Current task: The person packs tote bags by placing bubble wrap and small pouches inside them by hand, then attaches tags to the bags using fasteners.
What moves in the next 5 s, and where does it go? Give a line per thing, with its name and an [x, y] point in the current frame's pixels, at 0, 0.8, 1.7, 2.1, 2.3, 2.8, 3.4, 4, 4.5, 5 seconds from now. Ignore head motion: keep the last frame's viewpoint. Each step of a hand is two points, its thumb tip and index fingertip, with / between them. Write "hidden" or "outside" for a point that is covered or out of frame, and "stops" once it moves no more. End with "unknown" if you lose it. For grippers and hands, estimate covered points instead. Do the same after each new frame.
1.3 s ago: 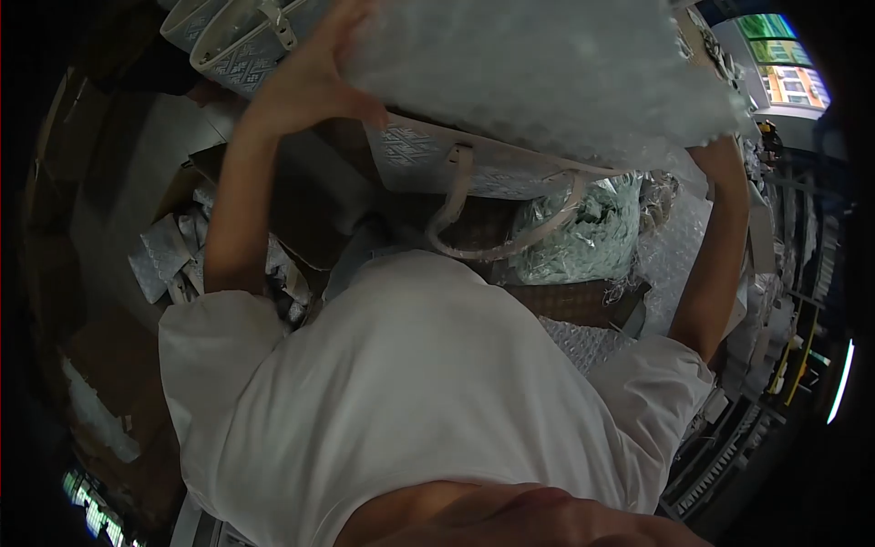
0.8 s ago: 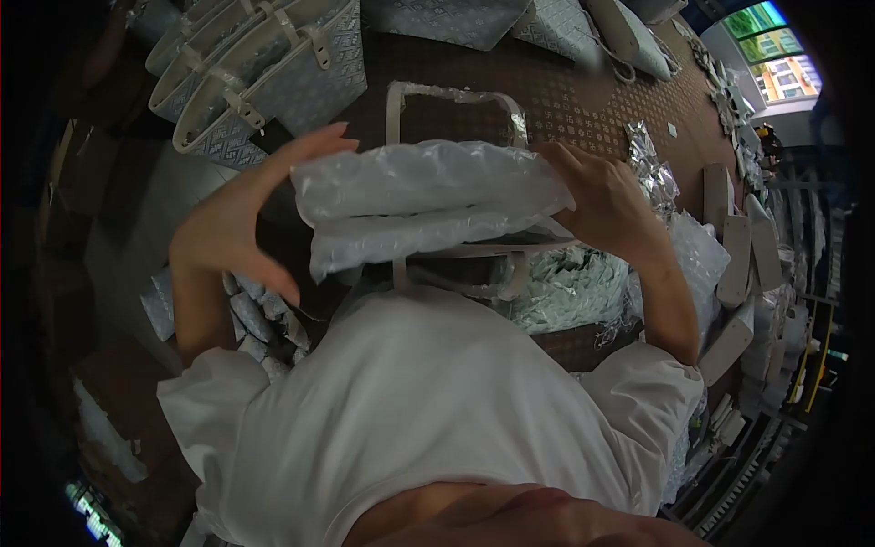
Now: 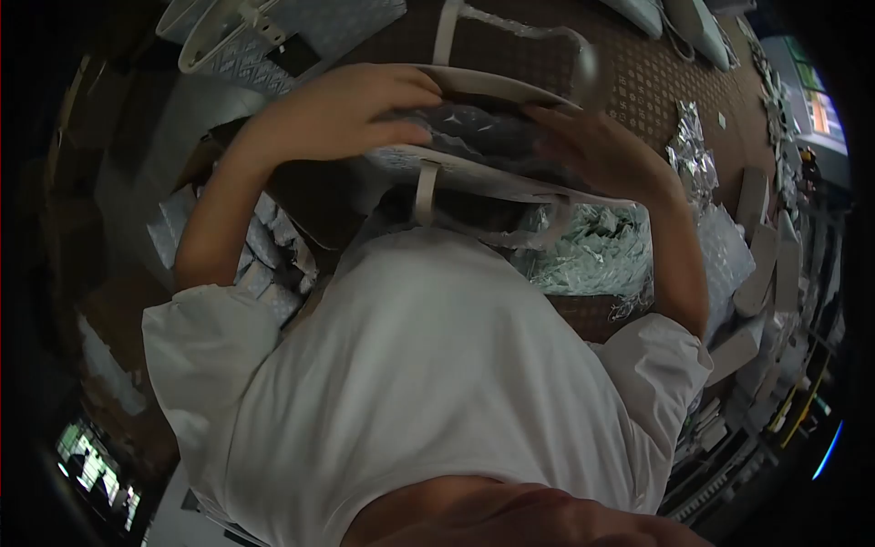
white patterned tote bag: [479, 167] [376, 100] [376, 100] [392, 113] [400, 119] [402, 120] [406, 110] [404, 109] [414, 114] [422, 141]
folded clear bubble wrap: [481, 134] hidden hidden hidden [432, 82] hidden hidden hidden hidden hidden
small white patterned pouch: hidden [255, 272] [221, 249] [299, 93] outside [399, 82] [365, 108] [365, 108] hidden hidden
left hand: [416, 151]/[442, 104] [280, 217]/[262, 210] [203, 272]/[201, 262] [104, 181]/[102, 162] [309, 75]/[329, 61] [307, 140]/[302, 119] [306, 130]/[326, 105] [320, 134]/[324, 120] [317, 153]/[322, 155] [329, 179]/[330, 177]
right hand: [539, 145]/[528, 119] [338, 113]/[352, 93] [228, 245]/[199, 229] [244, 139]/[296, 32] outside [463, 90]/[445, 42] [381, 204]/[380, 196] [447, 64]/[443, 56] [373, 113]/[384, 102] [512, 17]/[517, 6]

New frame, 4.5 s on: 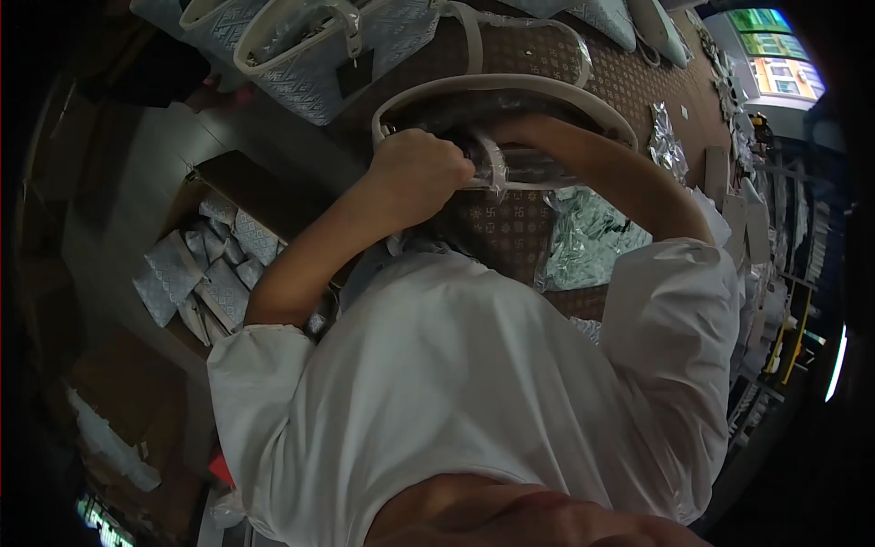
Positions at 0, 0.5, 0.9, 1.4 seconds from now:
white patterned tote bag: [503, 144] [508, 168] [500, 134] [489, 136]
left hand: [446, 180]/[446, 182] [457, 206]/[455, 205] [443, 167]/[454, 161] [453, 172]/[462, 171]
right hand: [465, 140]/[461, 129] [559, 55]/[560, 44] [655, 82]/[648, 82] [516, 158]/[517, 156]

